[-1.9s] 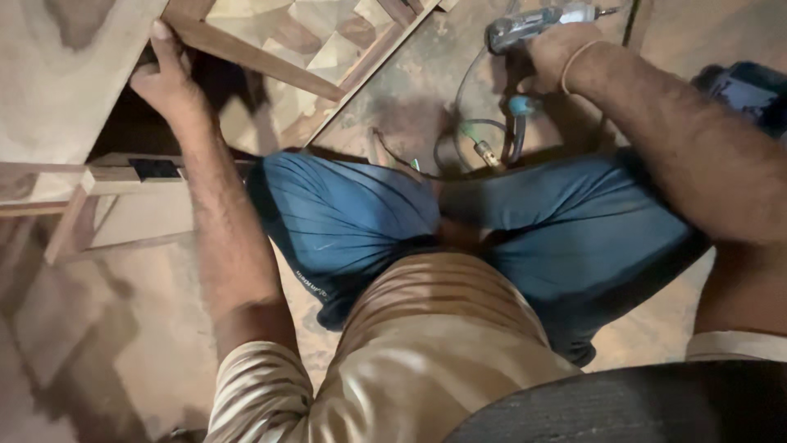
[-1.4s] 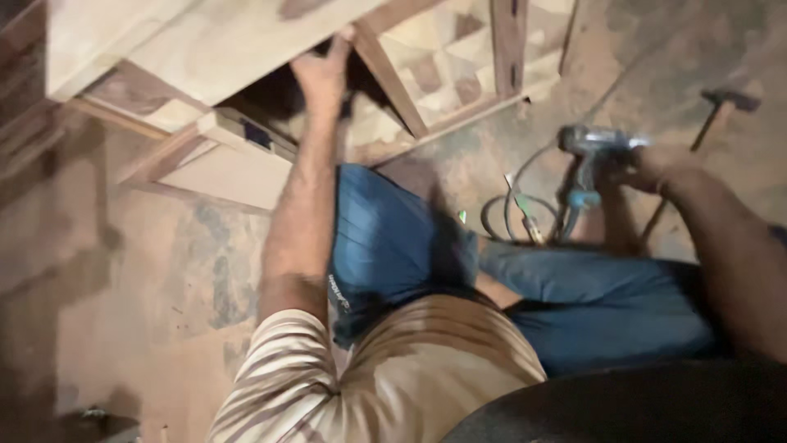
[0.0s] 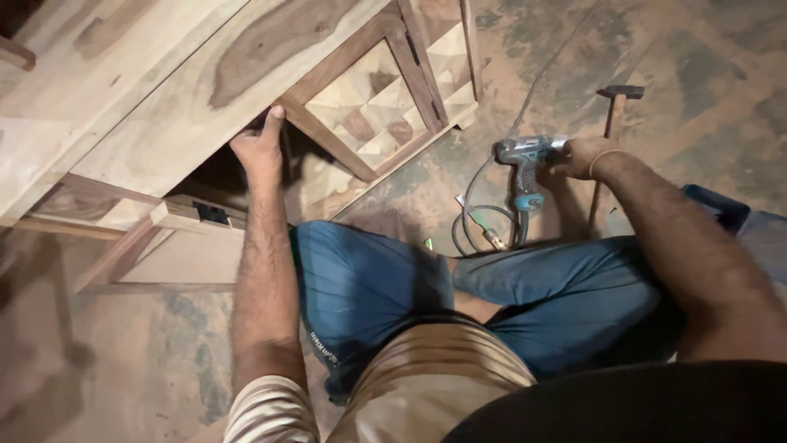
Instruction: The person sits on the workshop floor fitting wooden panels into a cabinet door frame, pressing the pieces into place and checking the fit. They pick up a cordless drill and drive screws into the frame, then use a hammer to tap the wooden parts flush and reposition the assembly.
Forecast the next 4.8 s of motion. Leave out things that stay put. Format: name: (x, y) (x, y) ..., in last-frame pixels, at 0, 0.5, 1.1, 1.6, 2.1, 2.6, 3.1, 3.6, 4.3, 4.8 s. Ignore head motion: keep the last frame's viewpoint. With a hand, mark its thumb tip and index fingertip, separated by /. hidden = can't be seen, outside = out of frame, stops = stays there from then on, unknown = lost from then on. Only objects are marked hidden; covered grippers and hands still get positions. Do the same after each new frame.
wooden-handled hammer: (610, 145) (610, 145) (610, 145) (610, 145) (610, 145) (599, 167) (601, 144) (526, 163) (503, 159) (519, 159)
left hand: (279, 108)/(264, 99) (280, 112)/(266, 104) (289, 174)/(287, 172) (325, 194)/(314, 191) (324, 195)/(313, 192) (327, 193)/(318, 189) (333, 191)/(326, 182) (367, 186)/(362, 181) (367, 182)/(363, 178) (368, 182)/(365, 175)
right hand: (547, 175)/(558, 155) (548, 175)/(556, 160) (550, 177)/(564, 157) (550, 177)/(563, 154) (555, 179)/(571, 163) (577, 161)/(596, 142) (582, 151)/(596, 148) (515, 144)/(510, 164) (494, 153)/(488, 172) (512, 141)/(503, 157)

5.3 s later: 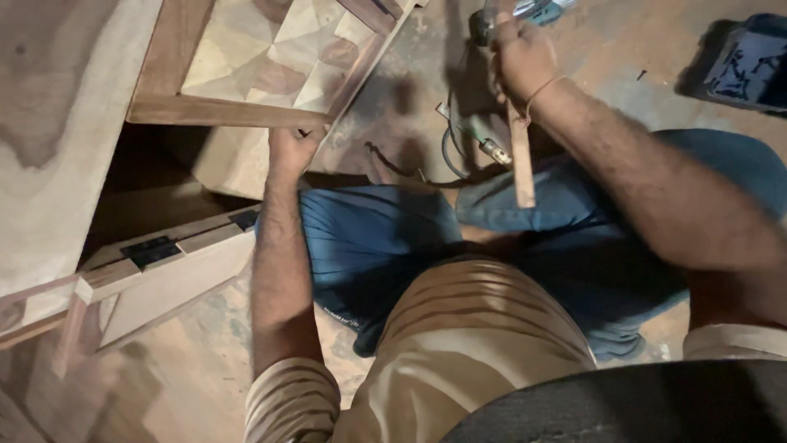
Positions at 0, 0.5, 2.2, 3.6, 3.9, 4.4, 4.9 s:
wooden-handled hammer: (515, 86) (503, 92) (551, 50) (600, 35) (605, 19) outside outside
wooden cabinet door with black hinges: (166, 283) (166, 283) (166, 283) (166, 283) (166, 283) (170, 273) (201, 286)
left hand: (321, 125)/(322, 121) (322, 126)/(321, 119) (328, 121)/(312, 107) (337, 134)/(321, 123) (332, 148)/(300, 123) (87, 327)/(55, 348) (161, 365)/(136, 366)
right hand: (499, 20)/(490, 52) (472, 38)/(475, 68) outside outside outside outside outside

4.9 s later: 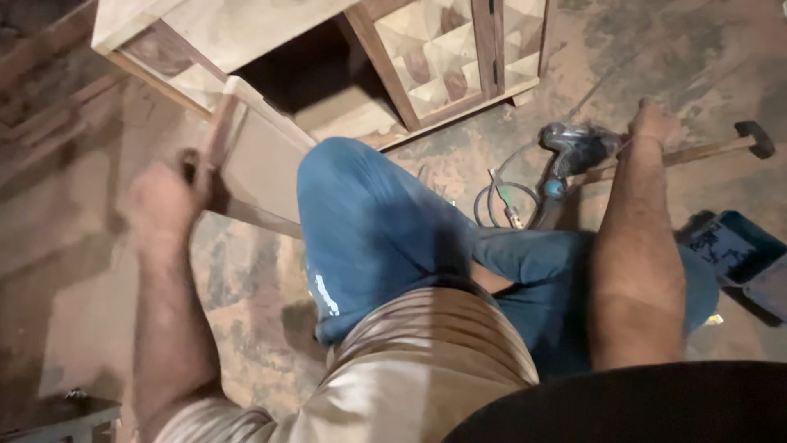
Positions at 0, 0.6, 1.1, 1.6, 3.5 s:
wooden cabinet door with black hinges: (256, 160) (331, 91) hidden hidden hidden
left hand: (213, 160)/(196, 152) (343, 52)/(321, 28) unknown
right hand: (646, 79)/(644, 90) (648, 92)/(652, 100) (649, 92)/(655, 103) (632, 84)/(653, 95) (628, 70)/(641, 72)

